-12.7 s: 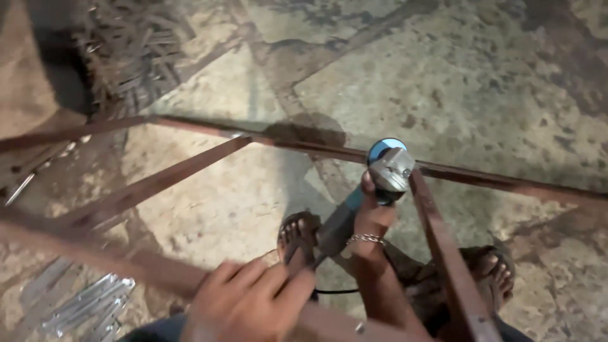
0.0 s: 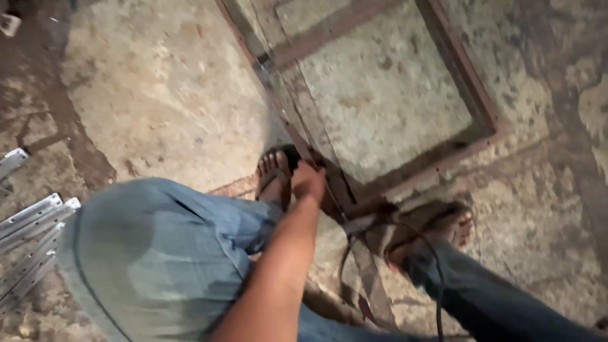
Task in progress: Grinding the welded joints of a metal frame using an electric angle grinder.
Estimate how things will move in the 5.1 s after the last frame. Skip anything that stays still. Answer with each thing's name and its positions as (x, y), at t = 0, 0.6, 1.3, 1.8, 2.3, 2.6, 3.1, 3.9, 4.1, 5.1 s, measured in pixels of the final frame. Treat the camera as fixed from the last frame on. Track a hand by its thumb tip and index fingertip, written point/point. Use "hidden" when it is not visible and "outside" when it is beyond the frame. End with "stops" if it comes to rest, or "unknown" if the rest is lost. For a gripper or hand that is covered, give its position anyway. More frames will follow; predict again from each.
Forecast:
teal angle grinder with blue disc: hidden hidden outside outside (525, 284) (418, 247) (378, 223) (376, 226) (382, 229) (391, 204)
rust-brown rectangular metal frame: (347, 57) (355, 41) (394, 14) (354, 141) stops
left hand: (325, 166)/(307, 166) (330, 139)/(319, 138) (394, 135)/(389, 139) outside (454, 304)/(450, 303) (377, 247)/(387, 271) (354, 232)/(360, 253) (354, 236)/(361, 261) (358, 236)/(358, 258) (368, 210)/(365, 217)

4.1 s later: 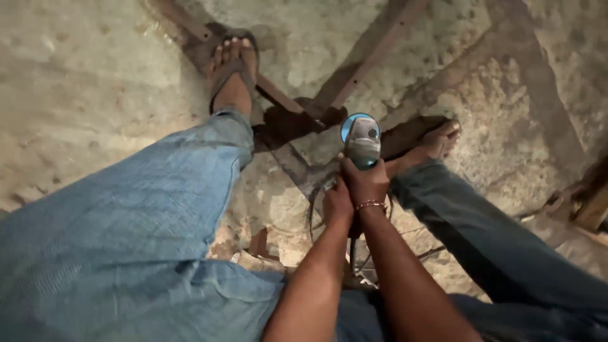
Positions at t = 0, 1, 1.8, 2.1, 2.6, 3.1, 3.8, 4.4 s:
teal angle grinder with blue disc: (362, 157) (366, 126) (362, 146) stops
left hand: (338, 173)/(344, 192) (342, 142)/(340, 148) (369, 170)/(370, 173) (353, 162)/(370, 169) (356, 168)/(362, 169) (360, 170)/(363, 169) (373, 171)/(370, 175) (361, 170)/(372, 178)
right hand: (342, 156)/(367, 160) (350, 129)/(367, 137) (341, 156)/(368, 143) (338, 155)/(367, 139) (335, 153)/(361, 136) (336, 159)/(360, 143) (339, 160)/(368, 146) (339, 159)/(366, 142)

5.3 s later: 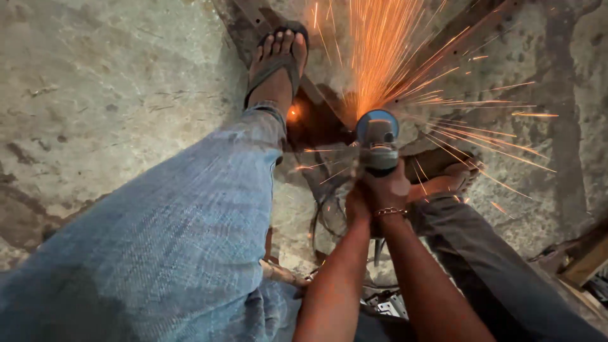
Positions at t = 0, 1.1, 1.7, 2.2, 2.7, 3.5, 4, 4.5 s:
left hand: (370, 182)/(364, 181) (366, 178)/(365, 183) (370, 181)/(363, 180) (350, 173)/(356, 188) (351, 174)/(358, 192) (353, 172)/(358, 191) (351, 175)/(353, 188) (357, 182)/(357, 203)
right hand: (356, 167)/(385, 160) (361, 164)/(389, 160) (359, 164)/(388, 159) (353, 166)/(382, 162) (360, 168)/(381, 165) (362, 164)/(383, 159) (359, 165)/(380, 167) (363, 168)/(379, 173)

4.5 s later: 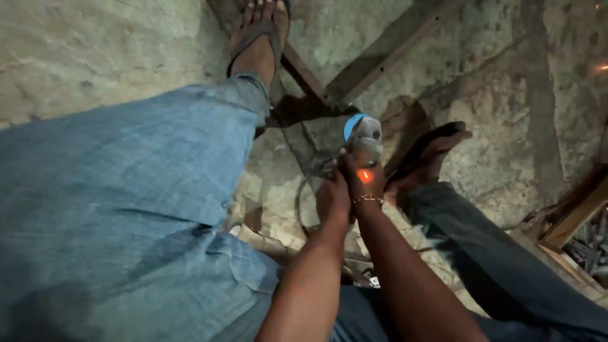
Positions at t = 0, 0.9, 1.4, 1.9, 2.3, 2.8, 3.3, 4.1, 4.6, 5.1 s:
teal angle grinder with blue disc: (364, 152) (354, 137) (357, 135) (362, 132) (368, 130) (369, 129) (369, 127) (370, 132) stops
left hand: (337, 168)/(338, 190) (359, 156)/(346, 144) (362, 154)/(352, 141) (360, 152)/(355, 139) (366, 150)/(357, 137) (369, 148)/(354, 139) (371, 147)/(358, 137) (373, 152)/(362, 141) (374, 150)/(368, 136) (372, 151)/(363, 137)
right hand: (341, 154)/(358, 159) (358, 150)/(375, 135) (363, 147)/(377, 137) (364, 145)/(377, 136) (368, 142)/(382, 136) (371, 142)/(387, 131) (376, 137)/(388, 128) (372, 145)/(387, 134) stops

